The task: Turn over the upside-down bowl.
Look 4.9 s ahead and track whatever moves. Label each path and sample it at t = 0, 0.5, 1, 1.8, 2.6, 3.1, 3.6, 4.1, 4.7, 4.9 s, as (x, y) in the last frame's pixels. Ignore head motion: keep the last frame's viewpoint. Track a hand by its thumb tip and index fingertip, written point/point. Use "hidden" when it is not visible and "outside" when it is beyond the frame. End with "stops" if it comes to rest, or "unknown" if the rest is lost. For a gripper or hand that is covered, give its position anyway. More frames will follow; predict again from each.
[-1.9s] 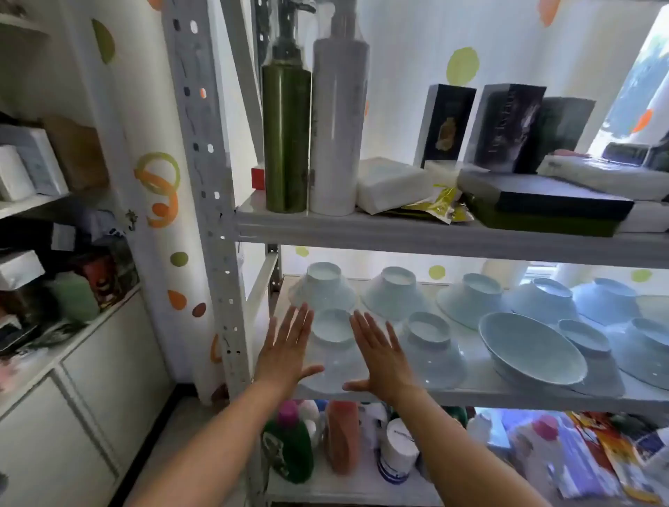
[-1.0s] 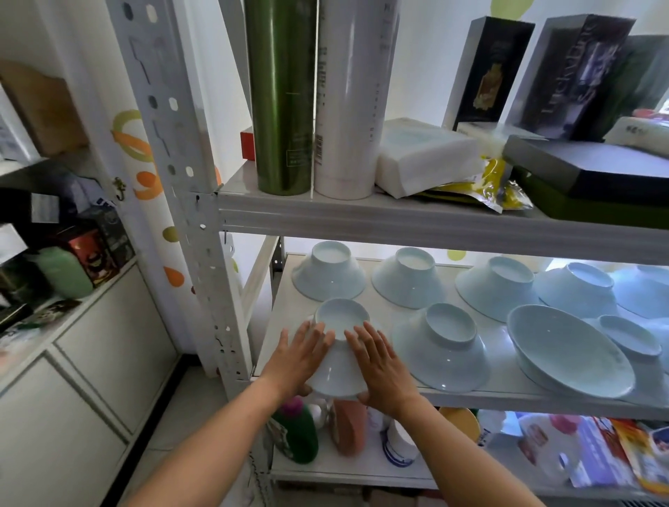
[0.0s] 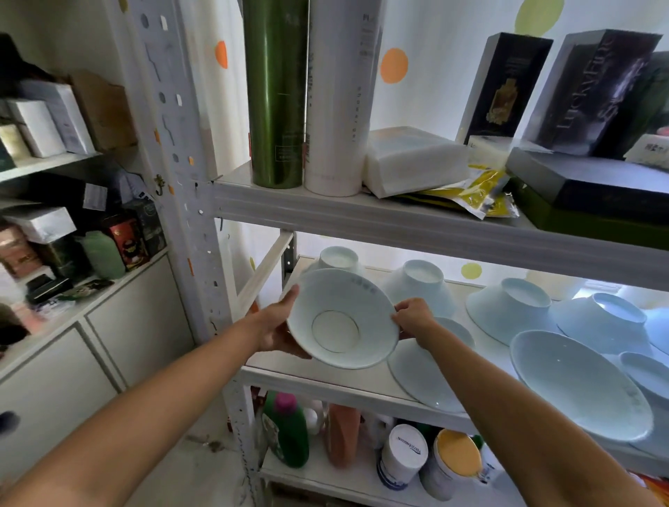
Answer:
large pale bowl with gold ring: (343, 319) (338, 334) (346, 347) stops
left hand: (300, 286)/(315, 312) (307, 285)/(293, 320) (317, 273)/(330, 251) (334, 260)/(333, 258) (320, 236)/(338, 255) (322, 260)/(325, 267) (355, 268)/(335, 253) (425, 300)/(415, 271) (416, 294)/(421, 279) (416, 282)/(418, 280)
right hand: (395, 320)/(386, 318) (389, 317)/(392, 326) (360, 283)/(357, 268) (352, 283)/(374, 278) (367, 267)/(351, 259) (357, 285)/(346, 277) (363, 289)/(373, 271) (433, 307)/(448, 285) (425, 296)/(434, 282) (428, 297)/(434, 280)

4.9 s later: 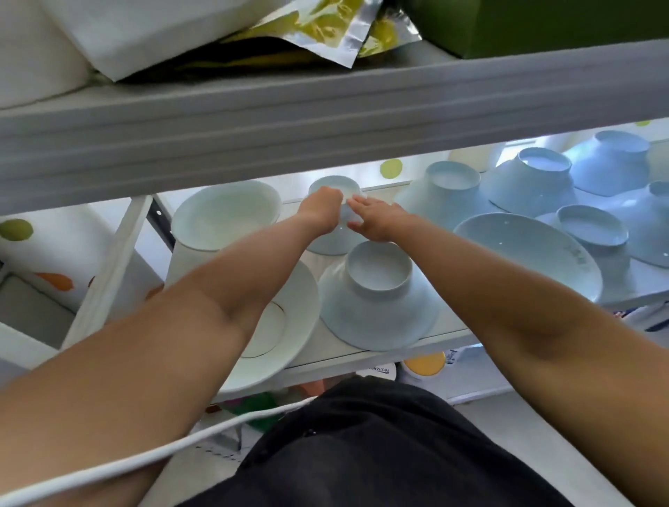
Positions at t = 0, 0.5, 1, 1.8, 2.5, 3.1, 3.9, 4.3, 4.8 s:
pale blue ceramic bowl: (337, 217) (348, 207) (351, 186) (355, 192) stops
pale blue ceramic bowl: (378, 294) (378, 294) (378, 294) (378, 294) (378, 294) (395, 268) stops
left hand: (328, 206)/(332, 202) (327, 194)/(328, 194) (340, 195)/(330, 203) (332, 204)/(319, 210) (391, 307)/(387, 302) (381, 264)/(379, 271) (343, 283)/(314, 248) (365, 292)/(349, 250) (453, 234)/(433, 203)
right hand: (348, 221)/(349, 196) (352, 217)/(375, 206) (373, 178)/(368, 170) (380, 213)/(355, 202) (411, 279)/(395, 273) (421, 266)/(450, 237) (426, 307)/(404, 304) (420, 328)/(402, 310) (514, 247)/(506, 215)

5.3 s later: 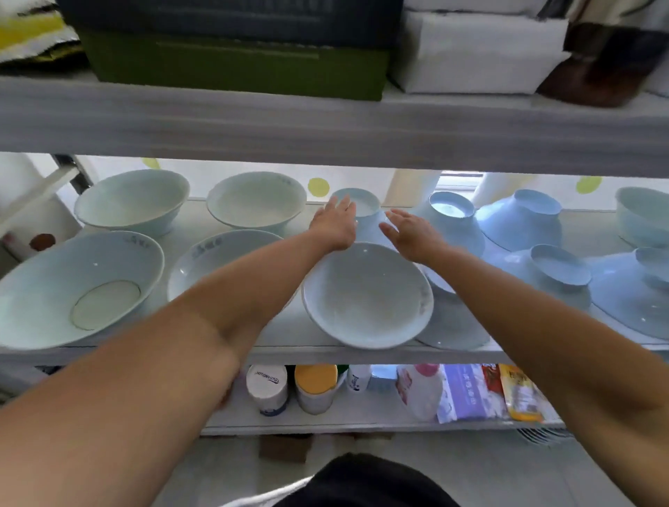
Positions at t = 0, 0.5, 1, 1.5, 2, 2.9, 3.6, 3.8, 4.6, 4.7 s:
pale blue ceramic bowl: (358, 215) (359, 219) (367, 210) (361, 196) (357, 202) (362, 207) stops
pale blue ceramic bowl: (453, 316) (453, 316) (453, 316) (453, 316) (453, 316) (460, 305) (482, 310) (499, 304) (488, 308) (489, 306)
left hand: (351, 220)/(350, 202) (348, 212)/(351, 212) (352, 208)/(353, 202) (340, 188)/(315, 163) (326, 214)/(329, 198) (457, 280)/(452, 281) (485, 294)/(475, 292) (510, 276)/(500, 277) (469, 227)/(462, 258) (474, 228)/(466, 258)
right hand: (381, 223)/(387, 212) (387, 236)/(397, 237) (388, 213)/(392, 214) (375, 196)/(373, 191) (390, 220)/(365, 218) (502, 292)/(476, 281) (520, 335)/(502, 271) (523, 309)/(515, 259) (513, 284)/(521, 280) (515, 282)/(523, 277)

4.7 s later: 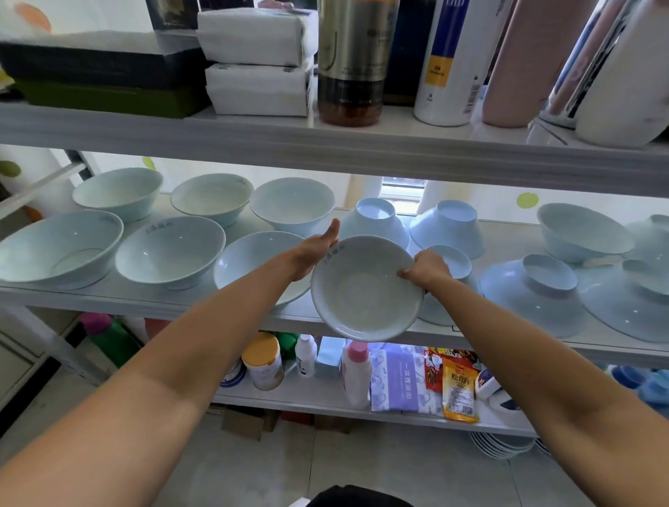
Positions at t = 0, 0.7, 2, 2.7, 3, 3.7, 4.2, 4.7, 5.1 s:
pale blue ceramic bowl: (367, 289) (375, 275) stops
pale blue bowl with faint ring: (452, 276) (452, 276) (452, 276) (452, 276) (452, 276) (452, 276) (452, 276) (465, 305) (483, 293)
left hand: (339, 219)/(350, 247) (370, 239)/(358, 219) (361, 220)/(368, 223) (371, 200)/(365, 199) (365, 213)/(346, 191) (359, 220)/(371, 204) (454, 251)/(451, 255) (468, 289)/(462, 291) (485, 265)/(480, 268)
right hand: (397, 272)/(410, 269) (395, 248)/(399, 227) (400, 236)/(407, 223) (397, 206)/(394, 201) (408, 213)/(403, 216) (412, 234)/(403, 218) (470, 278)/(462, 275) (481, 307)/(470, 279) (509, 307)/(502, 258)

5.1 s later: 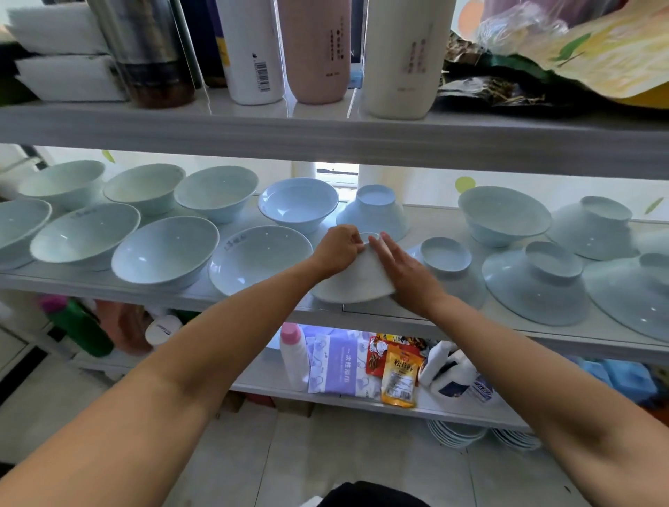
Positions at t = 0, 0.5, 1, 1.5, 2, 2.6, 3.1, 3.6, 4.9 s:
pale blue ceramic bowl: (374, 210) (374, 210) (374, 210) (374, 210) (374, 210) (377, 210) (382, 210) (383, 201) (387, 204)
left hand: (358, 245)/(356, 248) (332, 199)/(346, 227) (341, 246)/(328, 218) (339, 229)/(327, 209) (366, 219)/(362, 200) (360, 208)/(370, 210) (363, 199)/(369, 203) (367, 192)/(364, 193) (432, 229)/(434, 221)
right hand: (386, 287)/(377, 238) (383, 238)/(395, 238) (399, 241)/(400, 240) (379, 233)/(388, 215) (384, 225)/(387, 202) (389, 227)/(388, 207) (394, 224)/(402, 205) (387, 189)/(397, 189) (452, 256)/(448, 255)

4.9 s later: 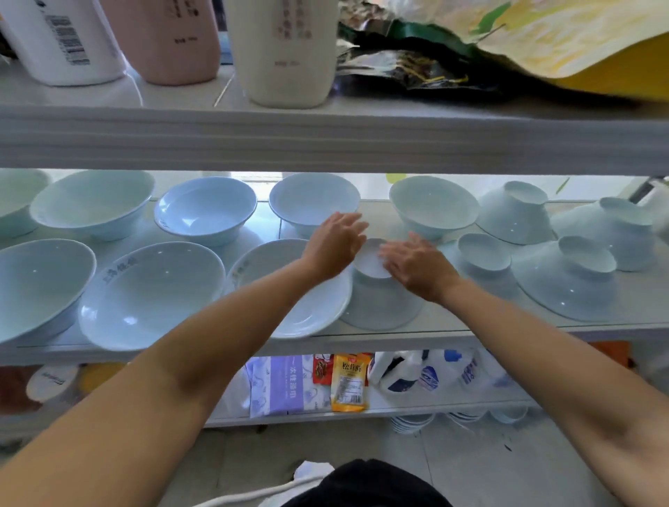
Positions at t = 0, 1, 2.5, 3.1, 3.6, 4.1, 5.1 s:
pale blue ceramic bowl: (380, 290) (427, 288) (418, 279) stops
pale blue ceramic bowl: (481, 262) (481, 262) (481, 262) (495, 288) (514, 293) (540, 274) (494, 275)
left hand: (361, 233)/(363, 222) (414, 245)/(412, 258) (396, 263)/(382, 228) (504, 272)/(500, 266) (527, 282)/(516, 272) (556, 216)/(547, 239) (468, 253)/(461, 242)
right hand: (385, 261)/(382, 258) (463, 242)/(440, 243) (460, 246)/(455, 237) (523, 281)/(516, 270) (560, 341)/(546, 264) (573, 224)/(576, 230) (527, 254)/(521, 238)

